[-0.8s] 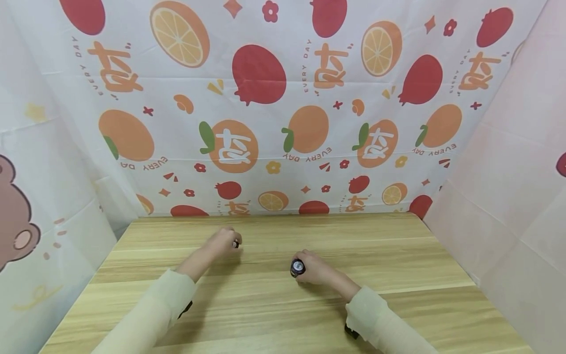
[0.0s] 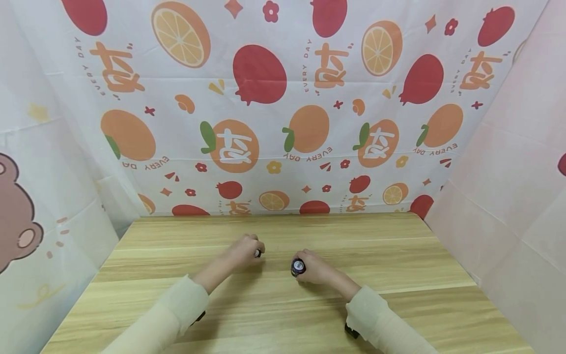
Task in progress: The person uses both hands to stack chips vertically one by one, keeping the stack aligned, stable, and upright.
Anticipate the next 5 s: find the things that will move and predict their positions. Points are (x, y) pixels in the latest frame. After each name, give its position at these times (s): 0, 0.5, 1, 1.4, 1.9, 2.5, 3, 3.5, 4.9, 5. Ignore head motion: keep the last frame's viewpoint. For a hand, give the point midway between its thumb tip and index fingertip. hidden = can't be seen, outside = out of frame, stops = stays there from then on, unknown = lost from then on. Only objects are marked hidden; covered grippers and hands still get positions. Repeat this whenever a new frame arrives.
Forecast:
dark poker chips with white center: (257, 254) (272, 257) (286, 262) (291, 264) (295, 266) stops
left hand: (246, 257) (261, 260) (273, 263) (281, 268) (285, 269) (286, 266) (290, 266) (291, 266) (278, 270) (278, 270)

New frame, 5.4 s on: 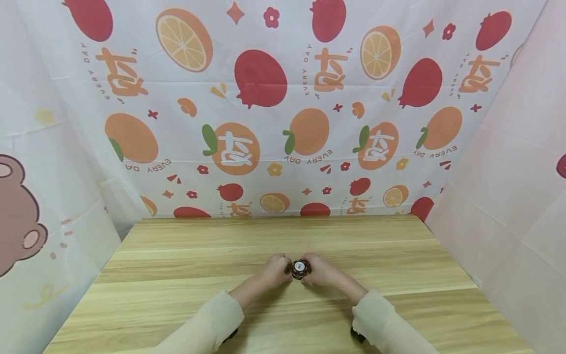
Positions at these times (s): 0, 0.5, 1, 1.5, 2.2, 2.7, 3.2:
dark poker chips with white center: (300, 266) (300, 267) (300, 267) (296, 265) (287, 259) stops
dark purple poker chip stack: (298, 275) (298, 276) (298, 276) (294, 274) (286, 268) stops
left hand: (275, 277) (276, 277) (276, 277) (273, 275) (265, 269) (255, 267) unknown
right hand: (286, 274) (286, 275) (286, 275) (282, 274) (274, 267) (283, 263) unknown

